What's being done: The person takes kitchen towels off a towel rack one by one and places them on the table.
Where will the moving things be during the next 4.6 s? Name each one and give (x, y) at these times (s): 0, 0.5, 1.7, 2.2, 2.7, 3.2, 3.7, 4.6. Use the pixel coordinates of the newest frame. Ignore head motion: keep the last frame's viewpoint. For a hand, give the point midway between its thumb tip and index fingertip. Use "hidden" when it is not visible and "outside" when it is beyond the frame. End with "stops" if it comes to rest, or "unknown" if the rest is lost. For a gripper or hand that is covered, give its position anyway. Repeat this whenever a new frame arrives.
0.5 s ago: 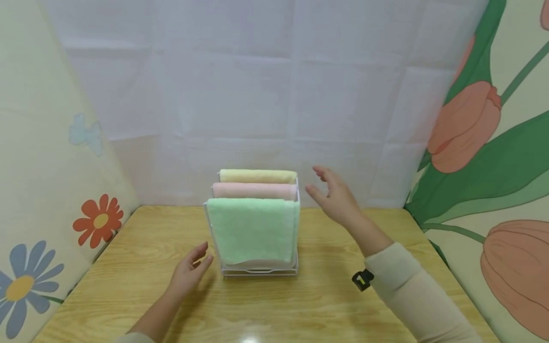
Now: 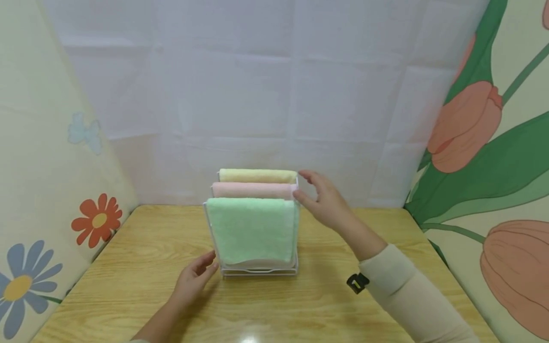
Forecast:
light green towel: (253, 229) (253, 229) (253, 229) (250, 229) (250, 229) (250, 225) (255, 215) (263, 192)
left hand: (200, 255) (207, 263) (207, 268) stops
right hand: (278, 181) (264, 183) (230, 198) (227, 204) (229, 203) (229, 198) (235, 186) (248, 157)

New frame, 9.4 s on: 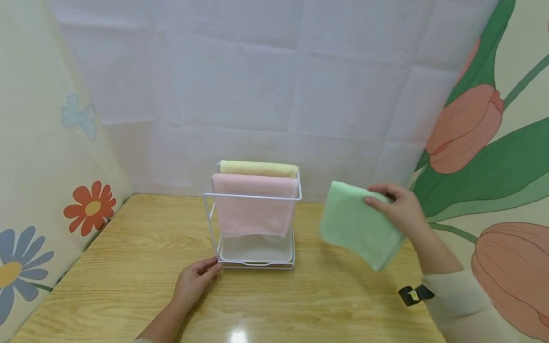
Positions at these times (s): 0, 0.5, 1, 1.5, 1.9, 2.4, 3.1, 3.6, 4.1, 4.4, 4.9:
light green towel: (361, 223) (357, 243) (351, 261) (351, 272) (353, 267) (355, 267) (355, 270) (355, 270) (355, 270) (356, 269) (361, 263)
right hand: (346, 192) (341, 214) (335, 232) (336, 239) (343, 233) (348, 235) (351, 242) (351, 243) (332, 250) (325, 256) (331, 256)

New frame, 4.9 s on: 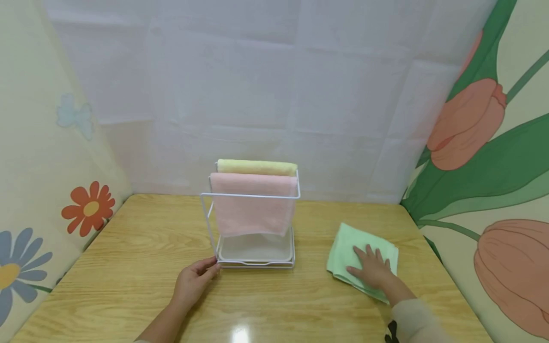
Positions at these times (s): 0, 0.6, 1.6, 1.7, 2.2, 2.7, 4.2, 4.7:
light green towel: (362, 261) (378, 251) (381, 244) (383, 243) (389, 232) hidden (394, 225) (394, 225)
right hand: (331, 255) (351, 249) (336, 255) (339, 253) (349, 245) unknown

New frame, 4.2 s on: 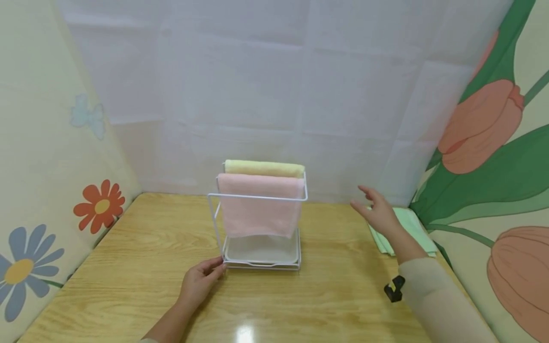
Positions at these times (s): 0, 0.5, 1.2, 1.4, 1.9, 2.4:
right hand: (337, 193) (318, 177) (294, 163) (286, 161) (263, 162) (244, 168)

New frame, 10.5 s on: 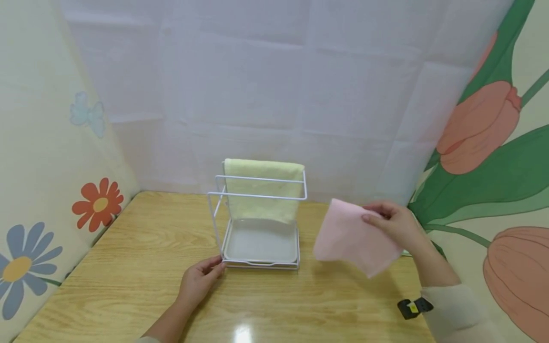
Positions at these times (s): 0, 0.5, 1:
pink towel: (358, 236) (351, 257) (347, 269)
right hand: (344, 211) (336, 232) (332, 237)

